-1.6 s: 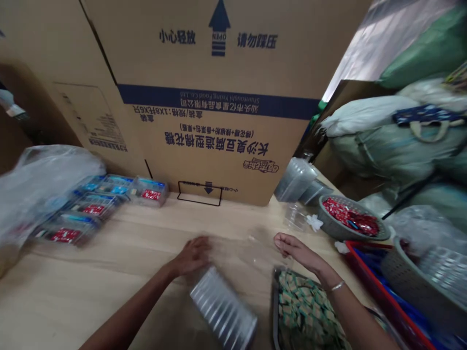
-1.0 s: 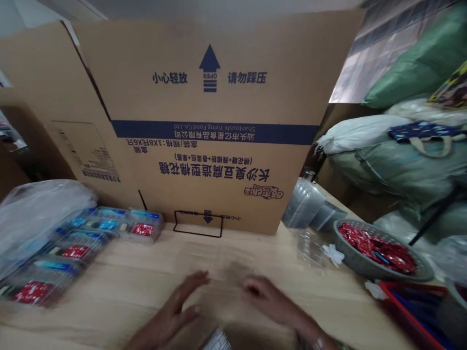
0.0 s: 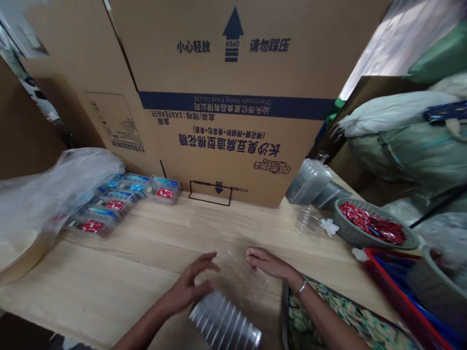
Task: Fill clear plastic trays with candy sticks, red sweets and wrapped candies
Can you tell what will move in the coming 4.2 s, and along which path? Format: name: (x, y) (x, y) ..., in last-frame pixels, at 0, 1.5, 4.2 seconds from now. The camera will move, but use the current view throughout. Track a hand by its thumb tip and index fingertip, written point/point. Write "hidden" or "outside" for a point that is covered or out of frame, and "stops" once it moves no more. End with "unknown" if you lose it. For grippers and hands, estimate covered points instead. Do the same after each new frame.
stack of clear plastic trays: (225, 323) (235, 313) hidden
clear plastic tray: (237, 270) (201, 233) (201, 233)
clear plastic tray: hidden (238, 286) (236, 261)
left hand: (214, 282)/(219, 267) (219, 310)/(229, 285) unknown
right hand: (243, 257)/(251, 265) (238, 274)/(244, 275) (251, 266)/(244, 267)

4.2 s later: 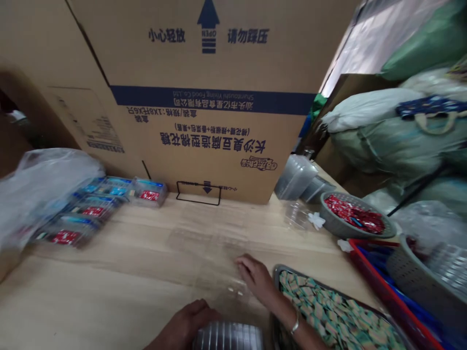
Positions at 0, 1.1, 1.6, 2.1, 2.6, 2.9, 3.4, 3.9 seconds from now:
clear plastic tray: (223, 277) outside outside outside hidden hidden hidden hidden
clear plastic tray: hidden hidden outside (151, 282) (142, 298) stops
clear plastic tray: hidden hidden hidden hidden hidden (216, 343) (214, 304) (144, 338)
right hand: (239, 268)/(232, 270) outside (217, 321)/(223, 323) outside outside (232, 346)/(239, 346) (237, 318)/(240, 327) outside

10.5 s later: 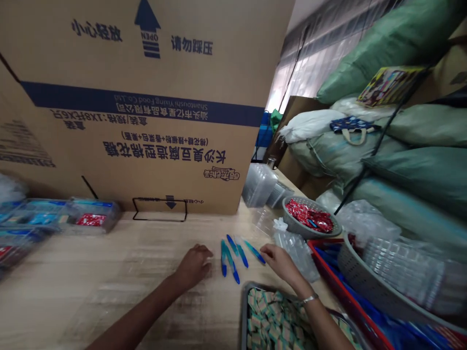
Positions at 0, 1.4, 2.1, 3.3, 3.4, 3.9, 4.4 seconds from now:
blue and teal candy stick: (232, 244) (232, 244) (236, 243) (177, 294) stops
blue and teal candy stick: (242, 255) (242, 255) (238, 250) (198, 315) outside outside outside
blue and teal candy stick: (255, 252) (251, 255) (240, 253) (191, 329) outside outside outside
left hand: (207, 267)/(213, 262) (206, 226)/(208, 223) (205, 224)/(210, 220) outside/(128, 326) outside outside outside
right hand: (263, 254)/(259, 256) (205, 256)/(201, 258) (239, 255)/(242, 253) (197, 332)/(192, 331) outside outside outside

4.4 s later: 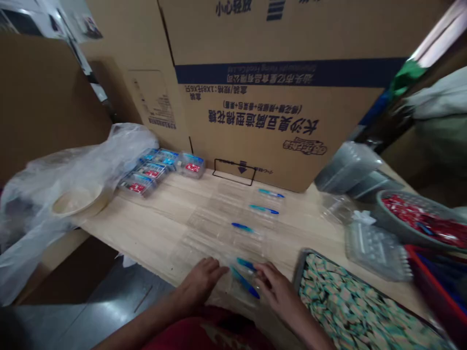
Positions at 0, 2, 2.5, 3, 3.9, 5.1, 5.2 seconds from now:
blue and teal candy stick: (245, 282) (213, 240) (208, 241) stops
blue and teal candy stick: hidden hidden hidden hidden (227, 209) (210, 207) (210, 207)
blue and teal candy stick: hidden hidden hidden hidden (205, 217) (218, 216) (230, 202)
blue and teal candy stick: hidden hidden hidden hidden (200, 220) (212, 221) (209, 221)
left hand: (221, 280)/(232, 271) (208, 240)/(214, 238) (206, 242)/(211, 240) (274, 257)/(283, 259) (212, 216)/(212, 221) (221, 220)/(224, 226) (218, 218)/(220, 224)

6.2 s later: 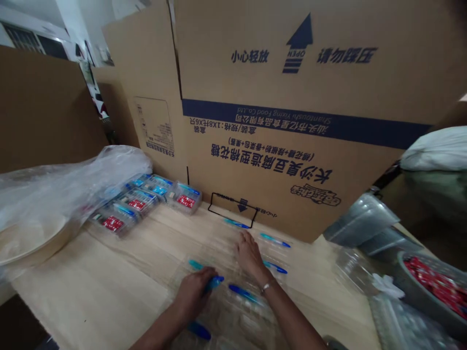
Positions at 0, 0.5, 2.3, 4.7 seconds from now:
blue and teal candy stick: (213, 284) (220, 273) hidden (225, 242)
left hand: (213, 292)/(220, 278) (232, 287)/(227, 256) unknown
right hand: (235, 249)/(236, 237) (224, 286)/(220, 271) unknown

